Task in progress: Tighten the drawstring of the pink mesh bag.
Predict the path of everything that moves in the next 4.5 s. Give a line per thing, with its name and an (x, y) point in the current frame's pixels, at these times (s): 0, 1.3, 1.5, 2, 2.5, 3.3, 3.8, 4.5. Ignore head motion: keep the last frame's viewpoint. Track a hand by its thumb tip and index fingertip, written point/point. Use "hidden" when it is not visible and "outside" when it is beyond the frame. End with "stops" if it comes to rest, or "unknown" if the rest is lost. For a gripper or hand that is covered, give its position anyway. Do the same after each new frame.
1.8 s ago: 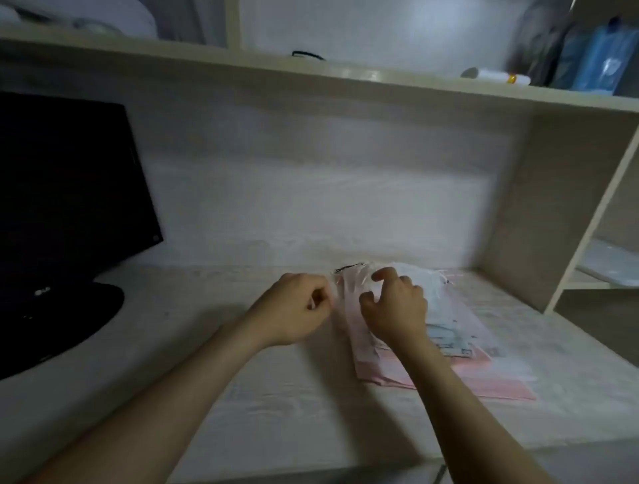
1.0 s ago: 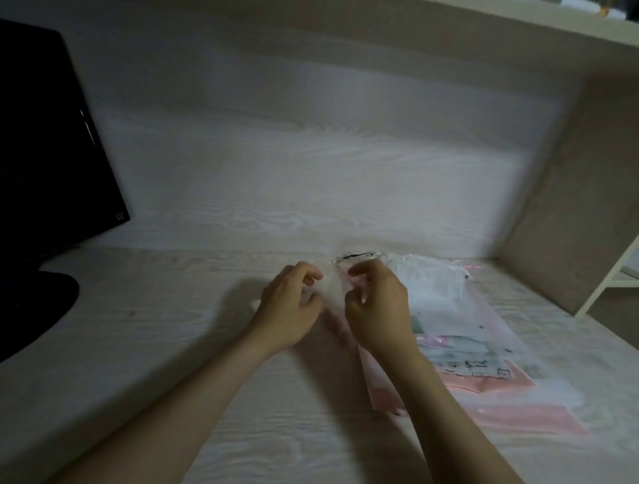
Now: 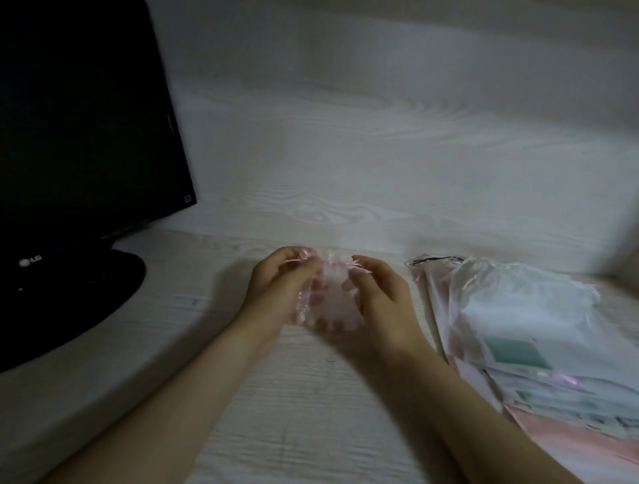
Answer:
small pink mesh drawstring bag with beads: (329, 294) (324, 288) (327, 286) (326, 294) (322, 302) (325, 305) (341, 311) (337, 310)
left hand: (318, 259)/(318, 261) (283, 247)/(286, 247) (278, 247)/(278, 244) (278, 244)/(281, 245) (269, 245)/(273, 247) (301, 269)/(302, 253) (330, 287)/(318, 291) (331, 293)/(324, 290)
right hand: (349, 268)/(345, 263) (379, 264)/(385, 250) (383, 264)/(392, 248) (398, 279)/(387, 276) (354, 277)/(376, 312) (378, 254)/(377, 272) (373, 276)/(388, 244) (345, 288)/(340, 299)

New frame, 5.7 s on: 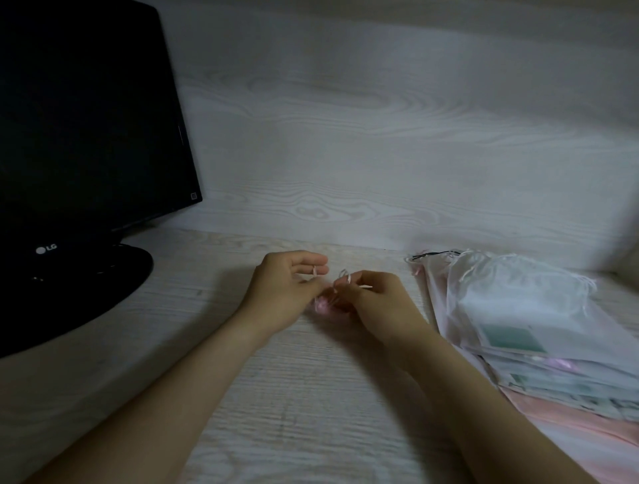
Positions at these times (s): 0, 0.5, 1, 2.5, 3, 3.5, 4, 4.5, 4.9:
small pink mesh drawstring bag with beads: (332, 304) (338, 312) (345, 323) (333, 312) (337, 318) (335, 316) (332, 314) (329, 308) (329, 298)
left hand: (325, 281)/(326, 261) (333, 298)/(332, 260) (335, 298)/(347, 252) (324, 279)/(328, 292) (340, 297)/(337, 315) (336, 284)/(344, 299) (331, 286)/(336, 296) (323, 308)/(330, 298) (323, 287)/(313, 259)
right hand: (340, 283)/(334, 294) (368, 272)/(350, 271) (340, 279)/(341, 304) (351, 287)/(341, 281) (353, 264)/(357, 263) (356, 276)/(356, 244) (324, 291)/(328, 283) (327, 295)/(333, 295) (340, 284)/(334, 294)

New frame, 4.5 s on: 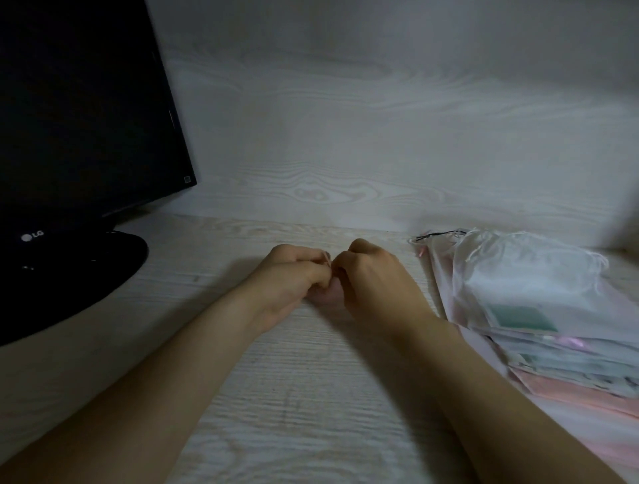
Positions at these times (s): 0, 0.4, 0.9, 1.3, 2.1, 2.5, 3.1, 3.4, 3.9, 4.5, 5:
small pink mesh drawstring bag with beads: (330, 291) (331, 281) (343, 281) (339, 281) (337, 283) (328, 277) (327, 269) (327, 268) (325, 276) stops
left hand: (324, 291)/(331, 280) (324, 270)/(313, 240) (340, 271)/(345, 257) (343, 260)/(336, 270) (330, 255)/(341, 278) (324, 256)/(321, 272) (319, 260)/(323, 272) (318, 259)/(323, 270) (318, 277)/(320, 288) (311, 275)/(299, 287) (324, 280)/(303, 295)
right hand: (328, 277)/(335, 278) (342, 266)/(335, 277) (349, 259)/(342, 271) (354, 251)/(343, 259) (347, 252)/(340, 261) (339, 261)/(333, 257) (343, 271)/(330, 258) (334, 275)/(321, 261) (332, 276)/(334, 293) (339, 267)/(345, 279) (361, 280)/(341, 282)

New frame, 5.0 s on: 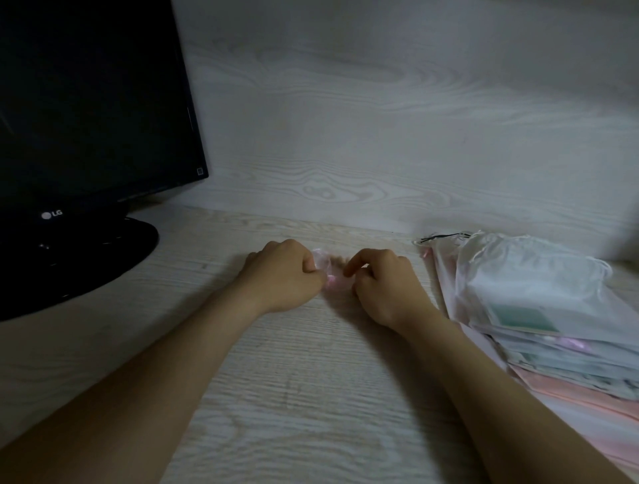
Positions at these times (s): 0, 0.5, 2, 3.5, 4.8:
small pink mesh drawstring bag with beads: (334, 272) (336, 272) (344, 282) (346, 285) (341, 278)
left hand: (329, 273)/(308, 287) (334, 267)/(329, 273) (336, 248)/(341, 263) (346, 279)/(342, 288) (345, 269)/(342, 255)
right hand: (366, 275)/(345, 276) (352, 257)/(348, 271) (346, 253)/(341, 262) (368, 240)/(369, 234) (356, 269)/(338, 263)

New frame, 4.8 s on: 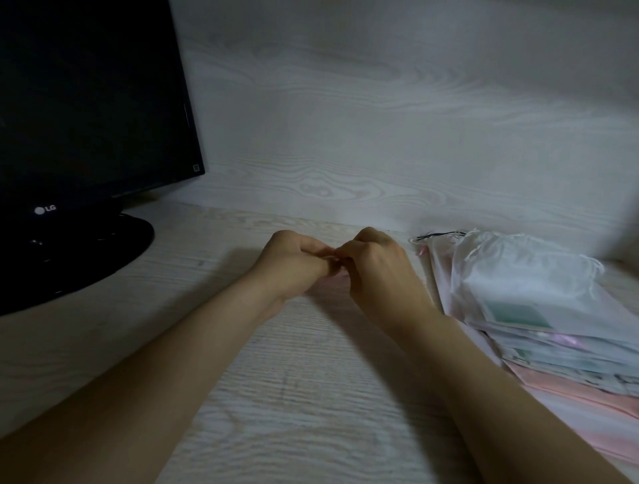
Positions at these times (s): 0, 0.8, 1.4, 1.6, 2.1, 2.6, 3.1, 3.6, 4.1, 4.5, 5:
left hand: (342, 266)/(339, 252) (336, 263)/(327, 243) (333, 256)/(340, 249) (336, 252)/(342, 249) (334, 252)/(333, 261) (334, 256)/(333, 257) (325, 245)/(337, 262) (346, 259)/(343, 259) (315, 243)/(328, 254) (349, 265)/(334, 252) (325, 241)/(322, 257)

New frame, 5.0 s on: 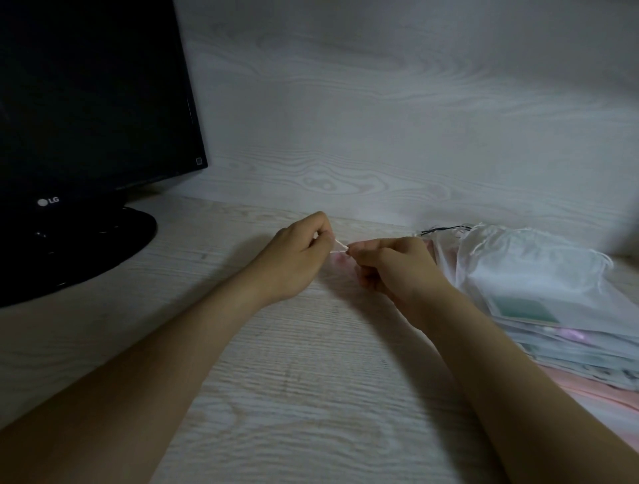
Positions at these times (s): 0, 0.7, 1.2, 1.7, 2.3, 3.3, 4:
small pink mesh drawstring bag with beads: (341, 262) (338, 262) (341, 258) (339, 257) (327, 241) (262, 221) (252, 217)
left hand: (328, 234)/(325, 250) (316, 234)/(311, 251) (320, 234)/(314, 236) (311, 229)/(312, 225) (311, 226)/(312, 233) (290, 247)/(270, 230) (363, 301)/(362, 298)
right hand: (352, 256)/(347, 257) (344, 256)/(355, 267) (346, 253)/(368, 262) (338, 254)/(366, 261) (363, 227)/(363, 217) (336, 262)/(327, 251) (393, 249)/(384, 235)

